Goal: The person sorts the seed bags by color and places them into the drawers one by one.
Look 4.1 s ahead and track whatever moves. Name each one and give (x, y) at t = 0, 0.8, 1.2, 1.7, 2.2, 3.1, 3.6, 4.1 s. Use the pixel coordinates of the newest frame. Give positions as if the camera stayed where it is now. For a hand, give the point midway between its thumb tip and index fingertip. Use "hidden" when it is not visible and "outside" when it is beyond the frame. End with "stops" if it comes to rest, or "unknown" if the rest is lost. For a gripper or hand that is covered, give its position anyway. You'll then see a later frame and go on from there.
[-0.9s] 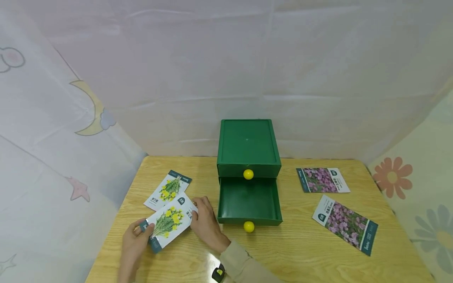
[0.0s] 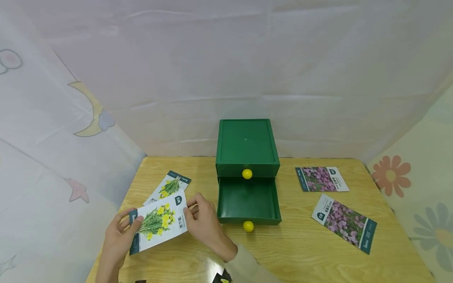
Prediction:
yellow flower seed packet: (159, 222) (170, 216) (184, 210) (196, 207) (205, 206) (222, 202) (230, 202) (240, 199)
left hand: (142, 212) (147, 206) (158, 211) (172, 213) (181, 213) (198, 207) (207, 207) (216, 212)
right hand: (188, 209) (203, 206) (217, 202) (228, 201) (237, 201) (255, 205) (263, 207) (273, 206)

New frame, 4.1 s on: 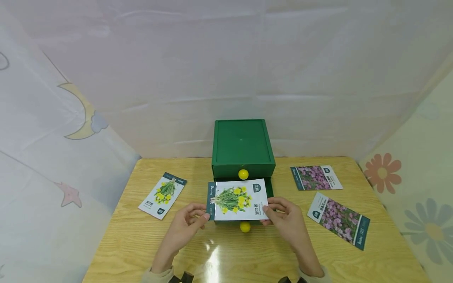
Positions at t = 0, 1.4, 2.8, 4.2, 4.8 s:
left hand: (212, 213) (221, 210) (221, 206) (197, 206) (173, 210)
right hand: (269, 206) (277, 203) (277, 204) (251, 210) (225, 210)

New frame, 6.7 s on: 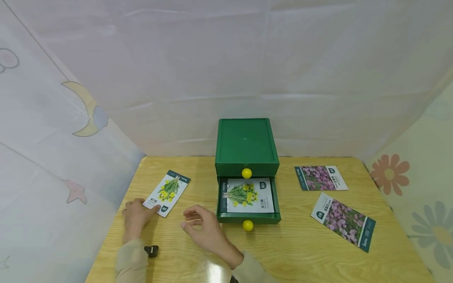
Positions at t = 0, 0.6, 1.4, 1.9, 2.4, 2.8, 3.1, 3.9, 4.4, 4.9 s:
yellow flower seed packet: (167, 193) (165, 193) (164, 207) (165, 219) (159, 223) (159, 217) (159, 214) (157, 210) (165, 206) (175, 204)
left hand: (154, 206) (151, 207) (145, 216) (146, 225) (138, 225) (137, 224) (137, 224) (133, 218) (141, 215) (150, 212)
right hand: (185, 220) (185, 215) (188, 201) (192, 204) (188, 208) (188, 205) (189, 203) (187, 204) (195, 202) (205, 199)

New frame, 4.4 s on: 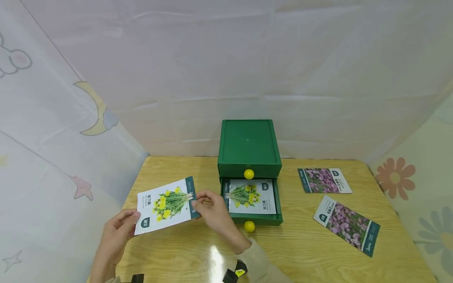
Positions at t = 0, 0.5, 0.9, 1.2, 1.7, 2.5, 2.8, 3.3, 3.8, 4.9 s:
yellow flower seed packet: (167, 205) (177, 203) (183, 203) (188, 202) (200, 201) (220, 200) (227, 198) (234, 197) (236, 199) (243, 197)
left hand: (144, 214) (153, 211) (158, 209) (163, 209) (175, 207) (197, 207) (203, 209) (209, 209) (213, 212) (220, 213)
right hand: (196, 201) (207, 199) (214, 199) (220, 199) (231, 199) (254, 205) (260, 205) (267, 206) (272, 207) (277, 208)

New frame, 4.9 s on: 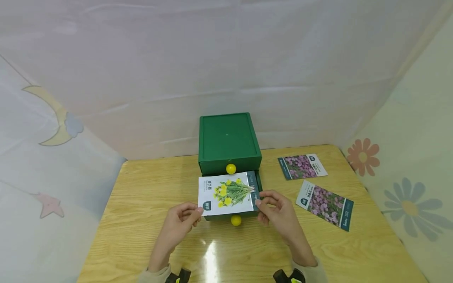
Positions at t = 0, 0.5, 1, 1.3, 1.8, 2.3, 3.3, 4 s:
left hand: (206, 212) (209, 210) (210, 207) (210, 207) (210, 205) (208, 203) (206, 201) (201, 177)

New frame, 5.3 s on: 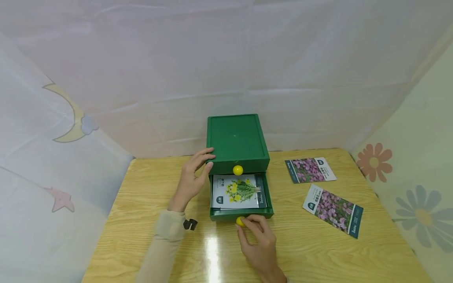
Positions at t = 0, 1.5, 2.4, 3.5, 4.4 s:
green drawer with yellow knob: (241, 198) (240, 194) (239, 191) (239, 188) (239, 187)
right hand: (243, 227) (242, 218) (242, 213) (240, 207) (241, 207)

